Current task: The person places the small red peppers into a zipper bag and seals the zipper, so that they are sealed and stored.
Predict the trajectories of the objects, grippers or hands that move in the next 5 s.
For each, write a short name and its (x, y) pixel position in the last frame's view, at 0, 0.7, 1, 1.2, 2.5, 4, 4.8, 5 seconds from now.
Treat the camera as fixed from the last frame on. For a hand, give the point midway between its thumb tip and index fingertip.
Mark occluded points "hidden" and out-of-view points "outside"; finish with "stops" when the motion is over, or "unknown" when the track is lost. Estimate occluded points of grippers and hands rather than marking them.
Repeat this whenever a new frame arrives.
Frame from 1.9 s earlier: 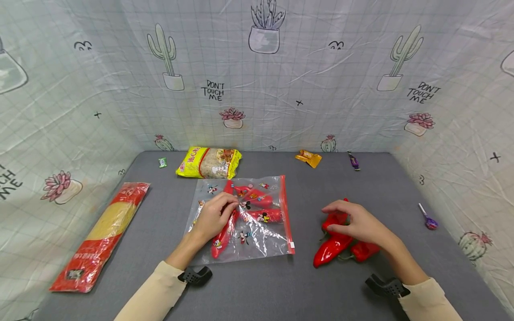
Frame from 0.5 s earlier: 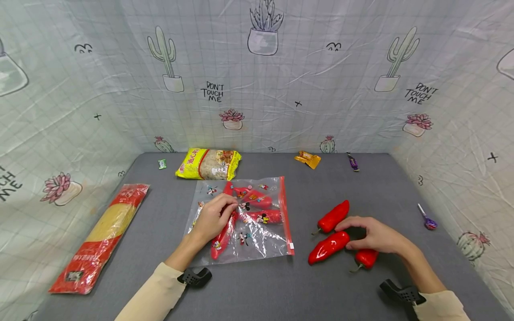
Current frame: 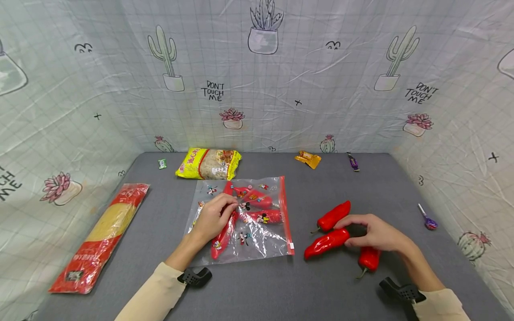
small red pepper: (327, 243) (320, 214) (313, 212) (307, 211) (261, 220) hidden hidden hidden
right hand: (341, 236) (335, 214) (327, 212) (321, 212) (277, 217) (303, 215) (318, 226) (316, 223)

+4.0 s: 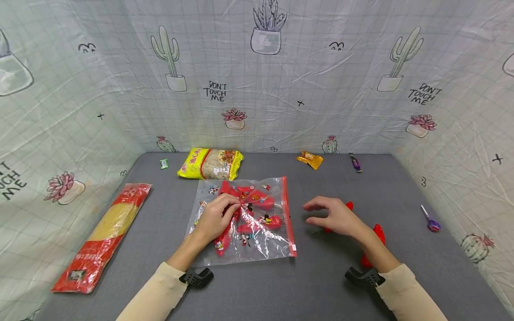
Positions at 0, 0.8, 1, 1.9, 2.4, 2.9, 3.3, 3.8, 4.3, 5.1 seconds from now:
small red pepper: (348, 207) (333, 221) (331, 221) (330, 237) (315, 234) (314, 241) (312, 225) (306, 213) (287, 211) (259, 218)
right hand: (305, 216) (320, 227) (318, 224) (317, 213) (320, 218) (316, 227) (320, 221) (315, 215) (296, 212) (274, 212)

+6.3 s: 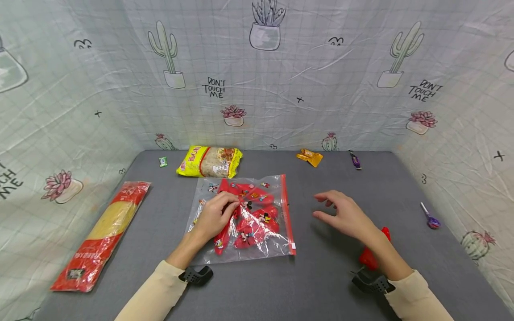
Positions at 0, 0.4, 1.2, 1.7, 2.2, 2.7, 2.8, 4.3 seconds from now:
small red pepper: (374, 251) (374, 251) (377, 251) (370, 242) (370, 240) (365, 232) (362, 228) (284, 203)
right hand: (313, 207) (340, 216) (368, 222) (360, 218) (365, 239) (369, 239) (370, 234) (293, 204)

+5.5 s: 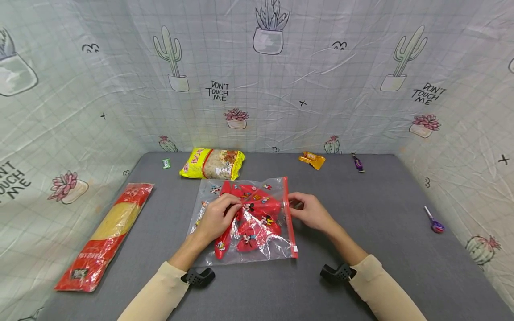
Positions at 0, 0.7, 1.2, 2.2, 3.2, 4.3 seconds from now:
clear zipper bag with red seal: (246, 221) (245, 221) (245, 222) (249, 224) (270, 235) (296, 204)
left hand: (240, 206) (239, 206) (239, 206) (245, 209) (254, 215) (250, 231)
right hand: (282, 206) (291, 194) (287, 183) (286, 189) (315, 199) (342, 158)

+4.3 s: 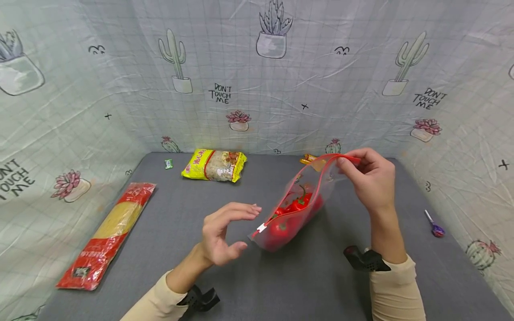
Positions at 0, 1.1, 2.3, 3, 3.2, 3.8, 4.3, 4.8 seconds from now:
clear zipper bag with red seal: (297, 205) (279, 194) (279, 194) (280, 196) stops
left hand: (251, 231) (224, 167) (221, 163) (220, 164) (219, 164) (220, 166) (214, 164) (213, 163)
right hand: (343, 160) (343, 160) (304, 145) (224, 159) (219, 160) (230, 165) (257, 166) (305, 166)

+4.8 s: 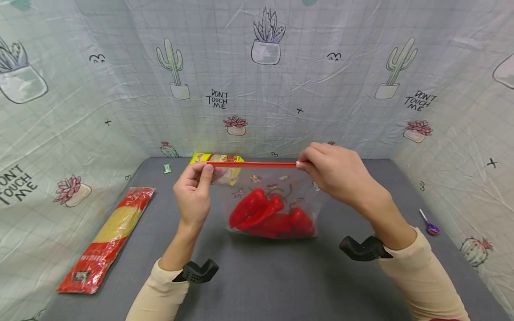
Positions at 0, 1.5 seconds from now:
clear zipper bag with red seal: (273, 200) (285, 174)
left hand: (210, 166) (229, 145)
right hand: (298, 167) (345, 142)

